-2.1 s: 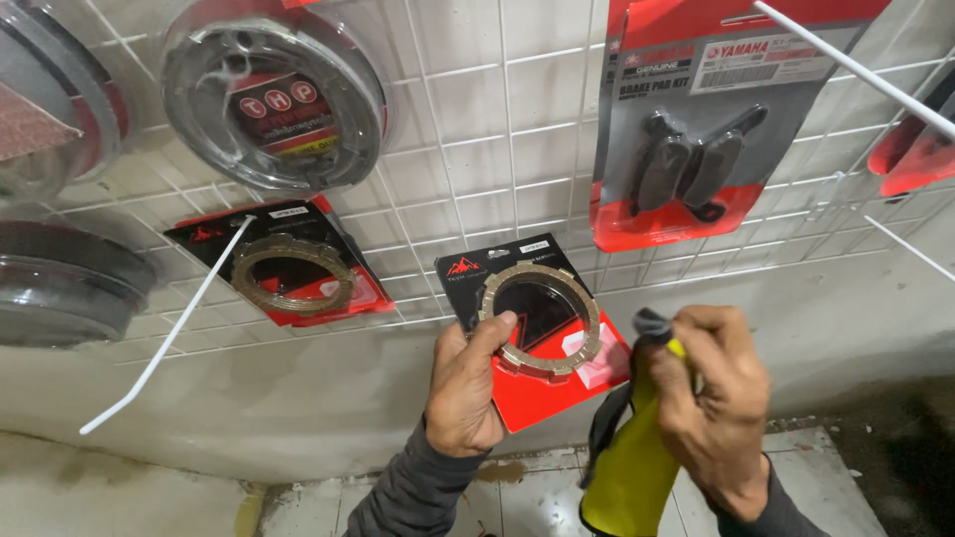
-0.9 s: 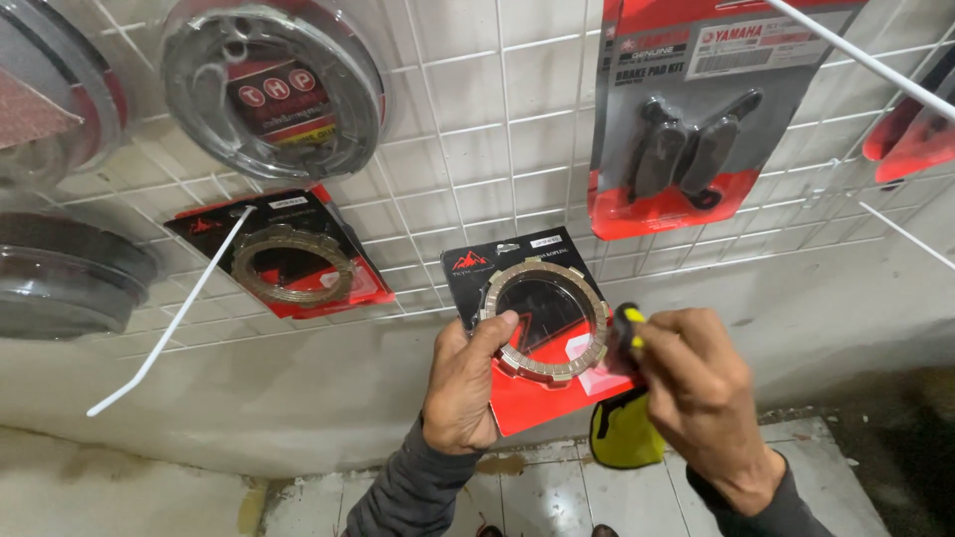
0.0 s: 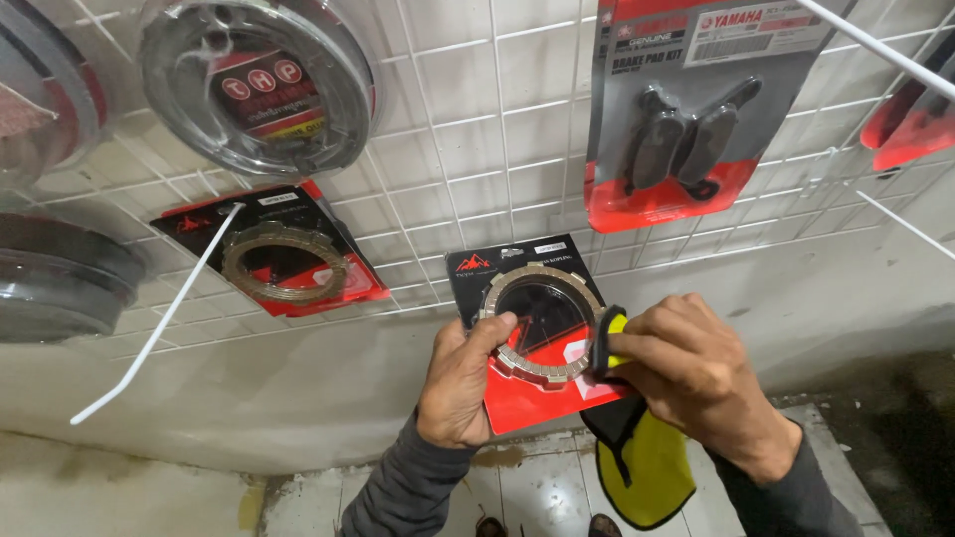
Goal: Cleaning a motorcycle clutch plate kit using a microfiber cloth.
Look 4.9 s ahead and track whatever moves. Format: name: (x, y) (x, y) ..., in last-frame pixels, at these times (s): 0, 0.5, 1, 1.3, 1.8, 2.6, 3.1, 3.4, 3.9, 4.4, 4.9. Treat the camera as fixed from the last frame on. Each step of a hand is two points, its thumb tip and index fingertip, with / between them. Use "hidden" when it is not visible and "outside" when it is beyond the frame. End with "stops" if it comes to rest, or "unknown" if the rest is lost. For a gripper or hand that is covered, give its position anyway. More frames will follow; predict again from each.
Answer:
clutch plate kit in red and black pack: (534, 331) (556, 341) (550, 337) (574, 358) (562, 354) (567, 351) (574, 362) (570, 364) (576, 373) (569, 362) (544, 352)
yellow microfiber cloth: (634, 433) (649, 390) (640, 421) (658, 399) (650, 397) (660, 398) (645, 402) (636, 386) (646, 402) (643, 393) (620, 397)
left hand: (503, 323)/(519, 313) (511, 332)/(526, 326) (519, 338)/(529, 333) (538, 358)/(554, 343) (529, 358)/(543, 346) (541, 364)/(556, 348) (545, 376)/(562, 355) (556, 381)/(565, 370) (561, 388)/(581, 362) (538, 376)/(554, 356) (531, 373)/(545, 346)
right hand: (617, 368)/(611, 352) (634, 362)/(625, 342) (625, 379)/(609, 360) (633, 335)/(627, 308) (655, 335)/(647, 315) (652, 317)/(641, 310) (641, 321)/(637, 313) (595, 349)/(580, 324) (611, 338)/(605, 326) (632, 345)/(622, 316) (601, 379)/(583, 337)

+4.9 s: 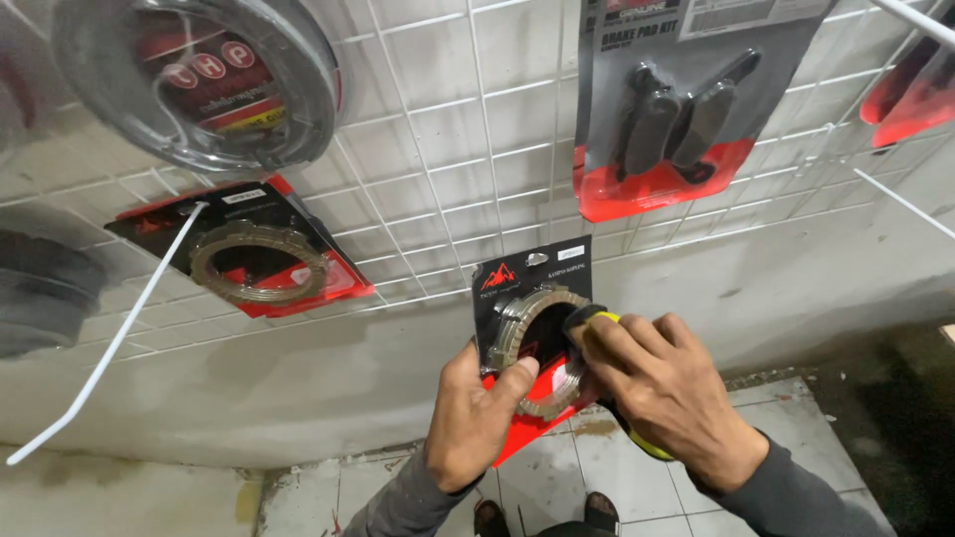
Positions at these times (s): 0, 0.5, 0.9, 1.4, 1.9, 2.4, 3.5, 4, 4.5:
clutch plate kit in red and black pack: (536, 346) (532, 331) (517, 329) (513, 326) (515, 330) (522, 338) (539, 356) (548, 362) (537, 358)
yellow microfiber cloth: (615, 391) (554, 469) (616, 438) (574, 465) (593, 422) (611, 440) (600, 412) (605, 398) (593, 395)
left hand: (523, 369)/(536, 340) (513, 353)/(523, 342) (492, 339)/(507, 326) (492, 341)/(502, 316) (499, 350)/(511, 332) (517, 366)/(526, 344) (530, 388)/(541, 369) (545, 391)/(556, 373) (529, 387)/(537, 369)
right hand: (596, 372)/(577, 329) (593, 408)/(570, 378) (619, 388)/(611, 356) (584, 420)/(561, 399) (590, 382)/(582, 361) (587, 369)/(576, 345) (602, 324)/(611, 337) (579, 340)/(571, 307) (592, 334)/(589, 309)

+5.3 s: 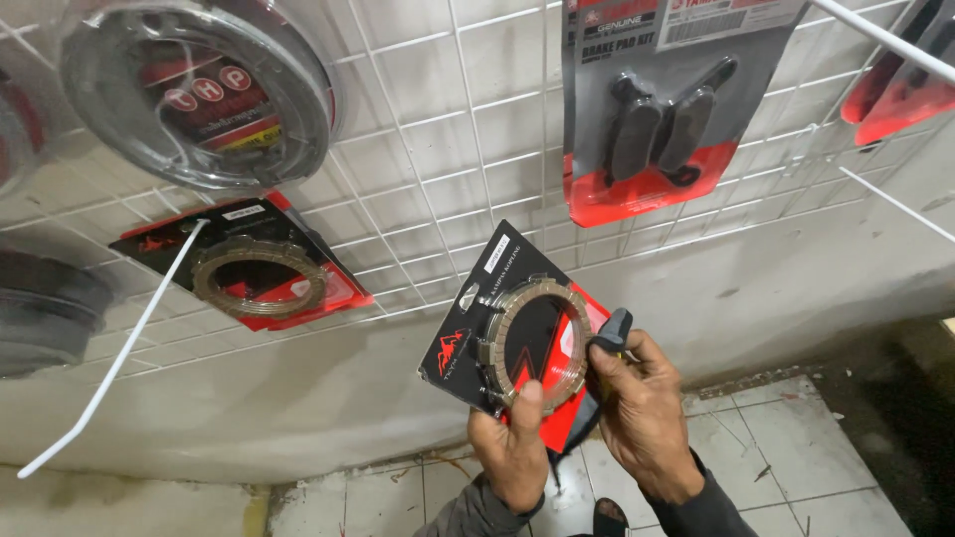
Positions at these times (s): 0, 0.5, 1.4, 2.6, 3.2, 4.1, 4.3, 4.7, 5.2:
clutch plate kit in red and black pack: (522, 339) (552, 358) (530, 361) (534, 343) (545, 350) (550, 352) (547, 350) (551, 341) (552, 339)
yellow microfiber cloth: (594, 388) (634, 339) (602, 357) (619, 417) (618, 403) (622, 412) (623, 411) (624, 409) (623, 417)
left hand: (529, 392)/(522, 359) (504, 403)/(508, 373) (529, 406)/(529, 390) (524, 379)/(520, 369) (539, 382)/(532, 380) (538, 379)/(537, 360) (536, 377)/(535, 353) (529, 369)/(524, 353) (532, 366)/(526, 352)
right hand: (598, 359)/(602, 347) (615, 348)/(624, 337) (570, 342)/(580, 308) (612, 326)/(620, 317) (587, 321)/(596, 297) (607, 328)/(611, 307) (598, 326)/(603, 295) (633, 319)/(641, 300) (619, 336)/(635, 332)

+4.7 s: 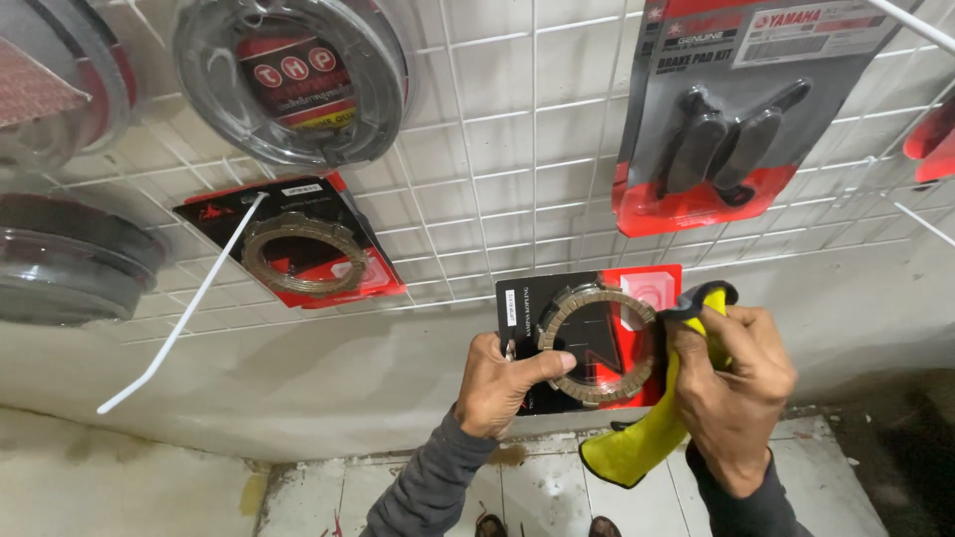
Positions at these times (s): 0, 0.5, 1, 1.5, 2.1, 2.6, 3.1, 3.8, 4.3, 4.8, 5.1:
clutch plate kit in red and black pack: (588, 340) (590, 338) (589, 334) (571, 322) (560, 317) (571, 343) (561, 323) (562, 315) (557, 317) (563, 323) (567, 327)
yellow microfiber cloth: (657, 415) (652, 424) (654, 421) (636, 394) (635, 401) (680, 398) (637, 409) (645, 413) (597, 426) (572, 420) (564, 439)
left hand: (563, 365)/(560, 349) (567, 362)/(562, 348) (565, 357)/(562, 343) (546, 344)/(543, 332) (538, 343)/(537, 325) (532, 355)/(530, 344) (526, 339)/(528, 329) (524, 330)/(528, 321) (530, 344)/(526, 328) (543, 350)/(540, 331) (544, 354)/(542, 334)
right hand: (674, 326)/(684, 308) (655, 342)/(671, 341) (663, 340)/(665, 326) (649, 360)/(649, 345) (665, 347)/(651, 347) (657, 366)/(650, 348) (663, 359)/(649, 322) (692, 364)/(694, 339) (605, 401)/(600, 382) (573, 439)/(558, 393) (585, 455)/(542, 422)

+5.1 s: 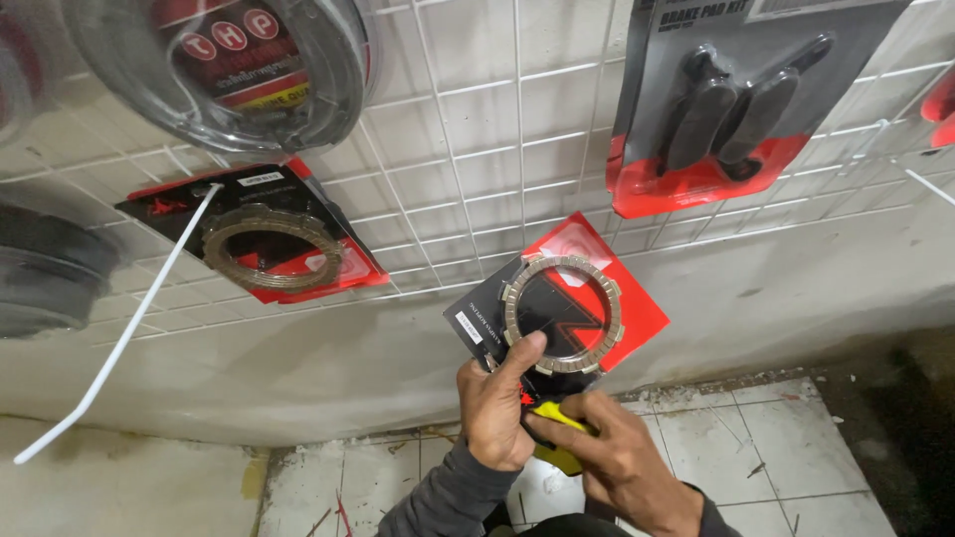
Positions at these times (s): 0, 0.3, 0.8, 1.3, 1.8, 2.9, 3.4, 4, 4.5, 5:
clutch plate kit in red and black pack: (557, 316) (557, 316) (552, 326) (545, 336) (548, 354) (507, 370) (521, 357) (548, 357) (545, 361) (563, 365)
yellow microfiber cloth: (555, 433) (558, 446) (637, 391) (634, 388) (571, 344) (552, 425) (531, 454) (555, 447) (543, 465) (580, 455)
left hand: (532, 345)/(530, 324) (530, 343)/(531, 323) (526, 354)/(524, 332) (530, 373)/(531, 345) (538, 391)/(539, 381) (503, 404)/(502, 395) (514, 402)/(507, 398) (541, 403)/(520, 409) (533, 407)/(526, 410) (545, 412)/(538, 410)
right hand: (578, 447)/(532, 416) (570, 455)/(535, 420) (662, 383)/(639, 349) (649, 342)/(639, 313) (565, 364)/(558, 334) (575, 375)/(552, 335) (550, 410)/(518, 392) (572, 395)/(547, 363) (583, 396)/(556, 368) (579, 405)/(555, 374)

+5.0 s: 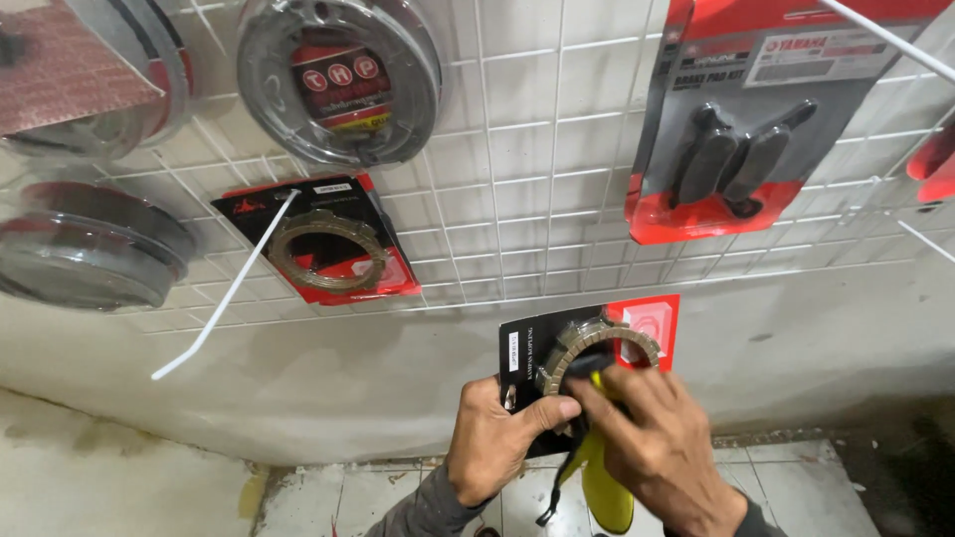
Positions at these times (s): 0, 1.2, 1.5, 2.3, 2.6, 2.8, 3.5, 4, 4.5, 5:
clutch plate kit in red and black pack: (586, 370) (581, 377) (577, 373) (584, 359) (588, 358) (575, 361) (582, 352) (570, 356) (588, 357) (589, 375)
yellow microfiber cloth: (597, 455) (591, 431) (593, 424) (584, 451) (575, 419) (590, 426) (569, 427) (579, 432) (608, 430) (614, 440)
right hand: (599, 410)/(579, 377) (609, 367)/(596, 339) (616, 359)/(606, 335) (606, 435)/(582, 403) (558, 448)/(568, 382) (565, 412)/(601, 336) (577, 433)/(584, 359) (589, 396)/(616, 336) (645, 388)/(636, 359) (623, 361)/(613, 337)

